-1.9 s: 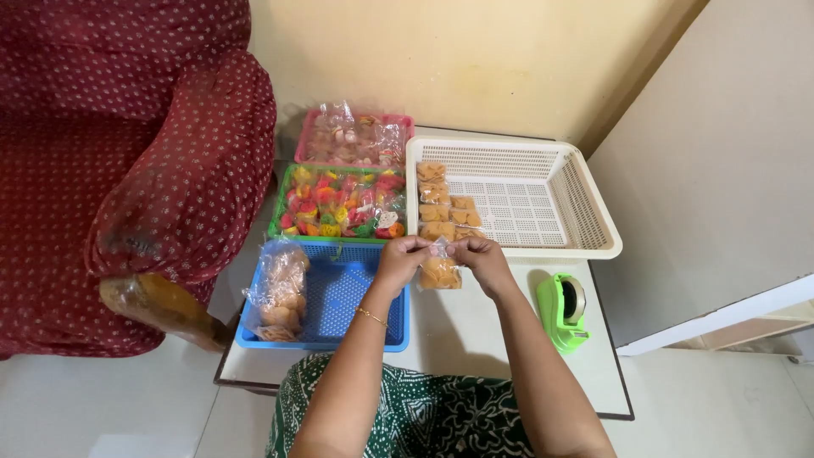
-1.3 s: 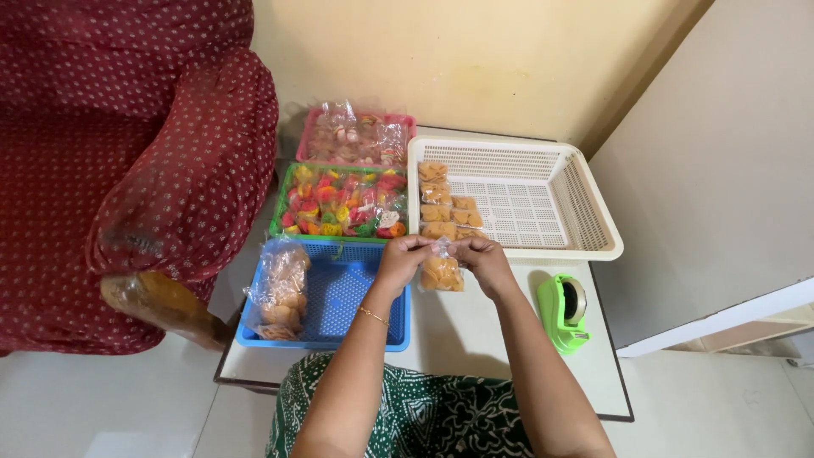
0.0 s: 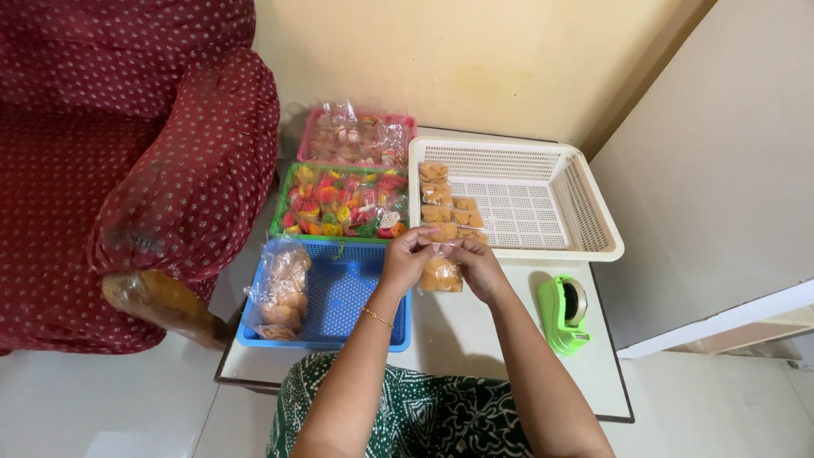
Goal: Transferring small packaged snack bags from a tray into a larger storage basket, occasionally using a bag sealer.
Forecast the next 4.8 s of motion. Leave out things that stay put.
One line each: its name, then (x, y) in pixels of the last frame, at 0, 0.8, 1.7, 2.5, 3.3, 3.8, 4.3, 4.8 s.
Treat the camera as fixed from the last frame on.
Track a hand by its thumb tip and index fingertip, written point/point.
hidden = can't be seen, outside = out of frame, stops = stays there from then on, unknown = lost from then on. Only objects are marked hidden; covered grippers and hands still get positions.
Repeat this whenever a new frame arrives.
small clear bag of tan snacks: (440, 272) (443, 265) (442, 263) (439, 253) stops
left hand: (439, 247)/(441, 229) (443, 248)/(439, 240) (436, 245)/(440, 234) (429, 239)/(434, 239) (440, 236)/(435, 233) (445, 244)/(437, 234) (431, 230)/(434, 232) (444, 240)/(438, 237)
right hand: (441, 251)/(437, 243) (444, 249)/(451, 245) (448, 246)/(448, 239) (446, 245)/(447, 238) (456, 245)/(453, 230) (467, 232)/(460, 235) (455, 239)/(456, 239) (455, 239)/(458, 242)

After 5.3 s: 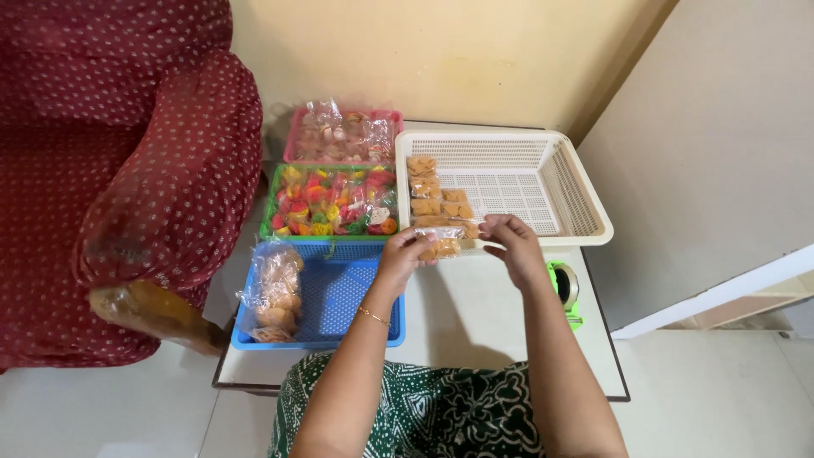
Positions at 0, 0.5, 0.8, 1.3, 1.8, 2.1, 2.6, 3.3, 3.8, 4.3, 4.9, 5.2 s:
small clear bag of tan snacks: (440, 244) (464, 261) (464, 262) (463, 261) (460, 260) (459, 261) (453, 258) (444, 242) (438, 239) (429, 236) (440, 244) (442, 250)
left hand: (436, 233)/(431, 232) (461, 251)/(457, 247) (461, 251)/(458, 246) (460, 250)/(457, 245) (459, 251)/(456, 245) (458, 250)/(456, 244) (451, 250)/(449, 244) (445, 247)/(441, 235) (439, 241)/(436, 231) (420, 224)/(418, 224) (433, 235)/(429, 232) (438, 240)/(434, 236)
right hand: (490, 224)/(488, 220) (580, 294)/(580, 295) (570, 307)/(573, 312) (575, 317)/(580, 320) (571, 325)/(573, 329) (571, 325)/(574, 327) (541, 284)/(541, 278) (446, 249)/(463, 224) (440, 238)/(464, 222) (435, 248)/(446, 235) (453, 228)/(455, 227) (443, 236)/(449, 232)

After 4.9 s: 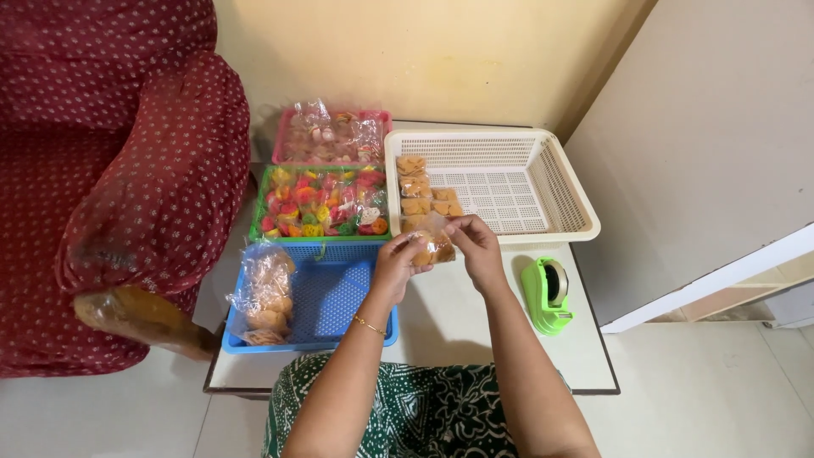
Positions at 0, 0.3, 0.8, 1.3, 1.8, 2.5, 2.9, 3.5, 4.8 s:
small clear bag of tan snacks: (434, 244) (436, 250) (433, 256) stops
right hand: (446, 228)/(448, 226) (437, 236)/(442, 232) (431, 243)/(442, 232) (435, 244)/(441, 235) (440, 243)/(446, 235) (437, 240)/(442, 232) (434, 239)/(439, 234) (434, 240)/(437, 225) (428, 248)/(430, 237)

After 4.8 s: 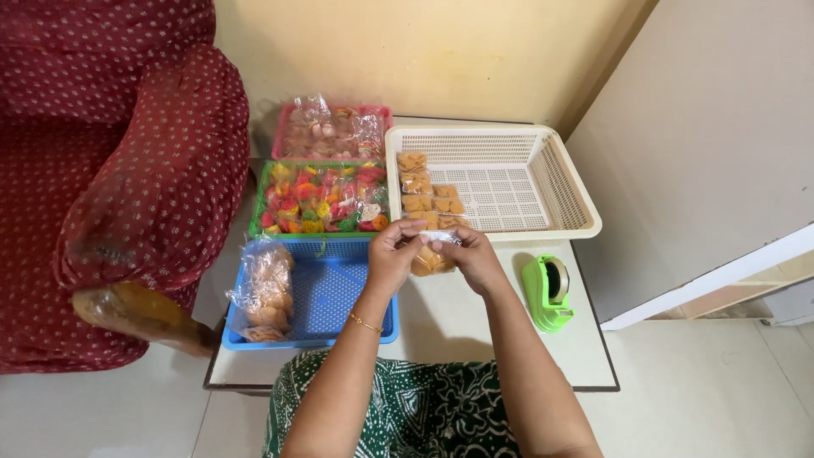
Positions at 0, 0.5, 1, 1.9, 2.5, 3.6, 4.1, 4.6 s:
small clear bag of tan snacks: (432, 256) (435, 255) (432, 255) (433, 241) (432, 236) (451, 251) stops
left hand: (428, 237)/(425, 220) (435, 237)/(428, 224) (424, 238)/(426, 233) (430, 234)/(427, 220) (429, 235)/(425, 221) (445, 243)/(442, 230) stops
right hand: (430, 245)/(432, 234) (439, 238)/(443, 233) (435, 240)/(434, 231) (433, 244)/(439, 217) (433, 243)/(435, 234) (574, 303)/(575, 307) (566, 300)/(572, 304) (562, 318)/(566, 320)

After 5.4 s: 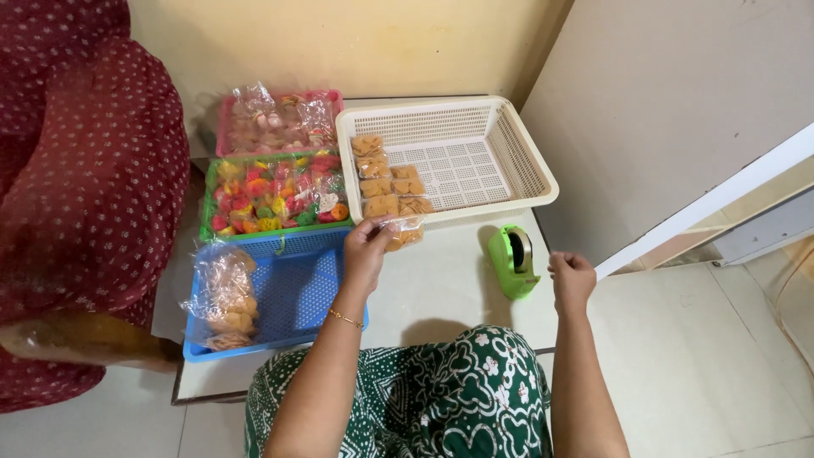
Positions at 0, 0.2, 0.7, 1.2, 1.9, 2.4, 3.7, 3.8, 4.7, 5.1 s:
small clear bag of tan snacks: (402, 233) (401, 232) (403, 226) (404, 226) (393, 217) (392, 217) (378, 227) (379, 227) (394, 229) (406, 206)
left hand: (394, 226)/(391, 213) (394, 225)/(391, 213) (396, 227)/(393, 214) (403, 227)/(399, 215) (381, 216)/(376, 204) (384, 218)/(379, 209) (387, 221)/(373, 217) (385, 219)/(373, 218) (398, 235)/(386, 221) (400, 215)/(413, 199)
right hand: (553, 260)/(554, 259) (481, 233)/(484, 219) (411, 234)/(431, 201) (407, 220)/(426, 211) (404, 233)/(420, 212) (386, 246)/(402, 217) (385, 226)/(390, 219) (385, 227)/(390, 220) (400, 224)/(397, 217) (421, 203)/(421, 194)

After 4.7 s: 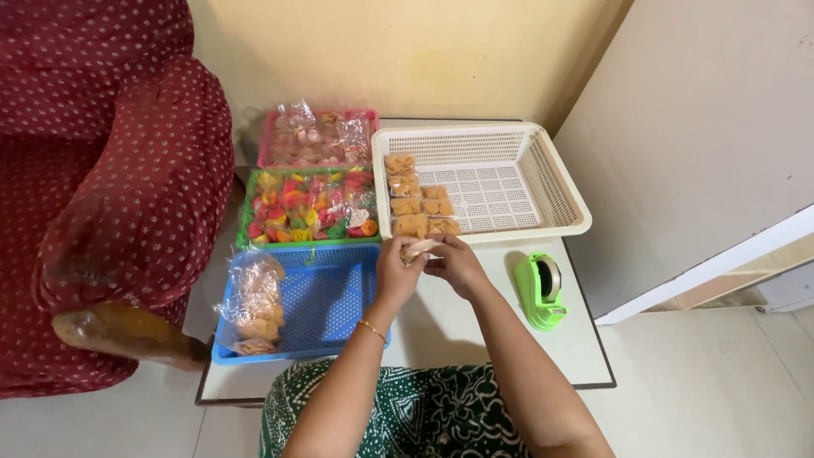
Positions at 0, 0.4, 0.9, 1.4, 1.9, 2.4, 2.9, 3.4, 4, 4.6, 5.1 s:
small clear bag of tan snacks: (422, 249) (435, 227) (440, 180) (433, 190) stops
small clear bag of tan snacks: (252, 345) (252, 345) (252, 345) (252, 345) (252, 345) (252, 345) (252, 345) (256, 339) (287, 304) (391, 262) (403, 253)
left hand: (426, 256)/(416, 241) (429, 235)/(443, 221) (435, 190)/(444, 180) (429, 203)/(432, 203) (426, 200)/(430, 195) (358, 200)/(370, 195) (226, 286)/(234, 276) (226, 342)/(227, 335) (257, 293)/(258, 295) (360, 231)/(360, 235) (384, 235)/(384, 236)
right hand: (429, 245)/(426, 238) (450, 225)/(451, 217) (448, 180)/(451, 172) (443, 199)/(442, 189) (442, 188)/(442, 184) (422, 187)/(428, 175) (307, 262)/(302, 252) (248, 351)/(243, 338) (306, 283)/(303, 269) (402, 247)/(397, 247) (412, 234)/(408, 237)

